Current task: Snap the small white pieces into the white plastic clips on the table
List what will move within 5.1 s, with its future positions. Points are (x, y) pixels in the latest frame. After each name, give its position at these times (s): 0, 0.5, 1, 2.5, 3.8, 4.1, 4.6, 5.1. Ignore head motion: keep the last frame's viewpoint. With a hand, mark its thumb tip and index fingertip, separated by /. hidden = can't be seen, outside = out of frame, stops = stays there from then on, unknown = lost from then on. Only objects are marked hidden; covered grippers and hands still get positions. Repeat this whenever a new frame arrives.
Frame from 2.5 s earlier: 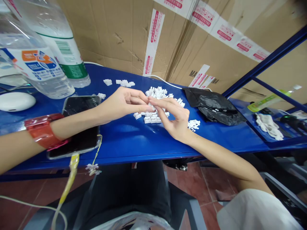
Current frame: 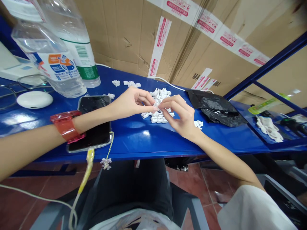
white plastic clip: hidden hidden hidden (117, 83) (152, 98) (153, 97) stops
left hand: (159, 112)/(154, 108) (159, 113)/(155, 109) (160, 112)/(157, 111) (121, 87)/(117, 81) (154, 102)/(152, 97) (156, 100)/(154, 97) (157, 101)/(154, 96) (154, 103)/(155, 99)
right hand: (163, 108)/(158, 111) (163, 109)/(158, 112) (159, 113)/(155, 107) (185, 118)/(182, 119) (157, 99)/(156, 99) (155, 99)/(155, 99) (157, 98)/(157, 99) (158, 99)/(159, 100)

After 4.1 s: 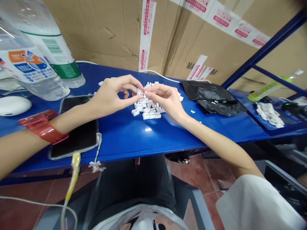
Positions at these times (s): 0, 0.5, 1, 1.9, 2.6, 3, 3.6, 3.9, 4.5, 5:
white plastic clip: (141, 92) (141, 93) (141, 94) (144, 94) (143, 93) (144, 95) (145, 103) (145, 104) (144, 104) (145, 102)
left hand: (144, 96)/(143, 91) (145, 96)/(142, 91) (142, 98)/(144, 94) (145, 99)/(147, 93) (144, 98)/(148, 90) (144, 101)/(146, 95) (145, 107)/(146, 104) (146, 107)/(145, 105) (146, 107)/(146, 106) (147, 104)/(149, 103)
right hand: (142, 94)/(144, 94) (143, 93)/(146, 94) (143, 94)/(147, 95) (144, 97)/(144, 94) (173, 109)/(173, 110) (172, 106)/(170, 107) (148, 106)/(149, 106) (145, 104)/(148, 107) (144, 104)/(148, 106) (145, 101)/(149, 107)

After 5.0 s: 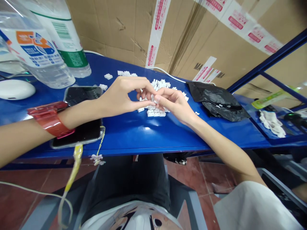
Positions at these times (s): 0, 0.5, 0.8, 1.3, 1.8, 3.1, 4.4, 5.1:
white plastic clip: (108, 76) (108, 76) (113, 75) (121, 74) (153, 88) (152, 98) (156, 98) (155, 95)
small white plastic insert: hidden hidden hidden (176, 99) (161, 97) (157, 97) hidden hidden
left hand: (155, 101)/(157, 100) (126, 79)/(119, 69) (119, 78)/(113, 72) (124, 77)/(123, 69) (148, 93)/(158, 71) (152, 100)/(164, 85) (157, 101)/(160, 98) (156, 101)/(153, 97)
right hand: (154, 98)/(155, 104) (172, 93)/(177, 94) (178, 109)/(179, 108) (177, 101)/(179, 101) (158, 100)/(161, 98) (154, 100)/(158, 99) (157, 101)/(158, 101) (172, 110)/(172, 109)

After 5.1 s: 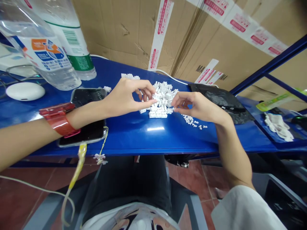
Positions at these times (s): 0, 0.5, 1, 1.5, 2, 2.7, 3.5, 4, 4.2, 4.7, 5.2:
white plastic clip: hidden hidden hidden hidden hidden hidden (127, 82) (136, 77) (135, 76) (145, 89) (153, 97)
small white plastic insert: hidden hidden hidden hidden hidden hidden hidden hidden hidden (187, 84) (160, 95)
left hand: (157, 103)/(155, 99) (159, 105)/(156, 101) (163, 107)/(159, 103) (161, 105)/(159, 102) (161, 103)/(159, 102) (161, 101)/(159, 100) (132, 85)/(130, 84) (143, 82)/(138, 77) (144, 82)/(142, 77) (147, 86)/(146, 88) (160, 107)/(154, 102)
right hand: (173, 111)/(173, 110) (162, 98)/(164, 98) (158, 100)/(158, 100) (161, 99)/(158, 99) (163, 100)/(160, 101) (159, 105)/(156, 100) (184, 101)/(187, 101) (186, 111)/(184, 112) (187, 109)/(182, 109) (188, 83)/(187, 86) (162, 97)/(160, 98)

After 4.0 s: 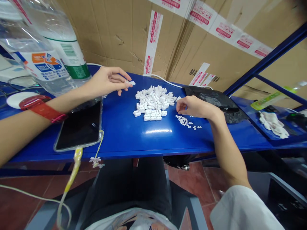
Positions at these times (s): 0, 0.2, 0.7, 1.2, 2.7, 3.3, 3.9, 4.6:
white plastic clip: (130, 83) (129, 82) (139, 94) (146, 101) (151, 102) (153, 104) (150, 101) (149, 100)
small white plastic insert: hidden hidden (179, 87) (152, 99) hidden hidden hidden hidden
small white plastic insert: hidden hidden hidden hidden (191, 115) (166, 104) (153, 100) hidden
left hand: (137, 87)/(132, 83) (137, 88)/(136, 83) (141, 91)/(140, 93) (152, 110)/(147, 105) (152, 107)/(154, 102) (152, 109)/(152, 105) (151, 107)/(149, 104) (152, 106)/(147, 103)
right hand: (181, 112)/(179, 114) (181, 111)/(176, 111) (179, 86)/(179, 89) (154, 100)/(152, 101) (193, 116)/(193, 115) (165, 105)/(169, 105) (158, 101)/(152, 102) (153, 106)/(147, 102)

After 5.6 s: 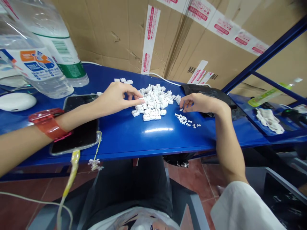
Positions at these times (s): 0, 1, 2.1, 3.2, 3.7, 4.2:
white plastic clip: (117, 80) (138, 89) (147, 101) stops
small white plastic insert: hidden hidden hidden (171, 112) (152, 102) (151, 103)
left hand: (144, 100)/(140, 99) (141, 96)/(137, 88) (147, 105)/(147, 99) (148, 106)/(144, 102) stops
right hand: (185, 112)/(182, 110) (162, 99)/(163, 98) (151, 101)/(154, 104) (175, 115)/(175, 116) (154, 102)/(154, 105) (154, 104)/(153, 109)

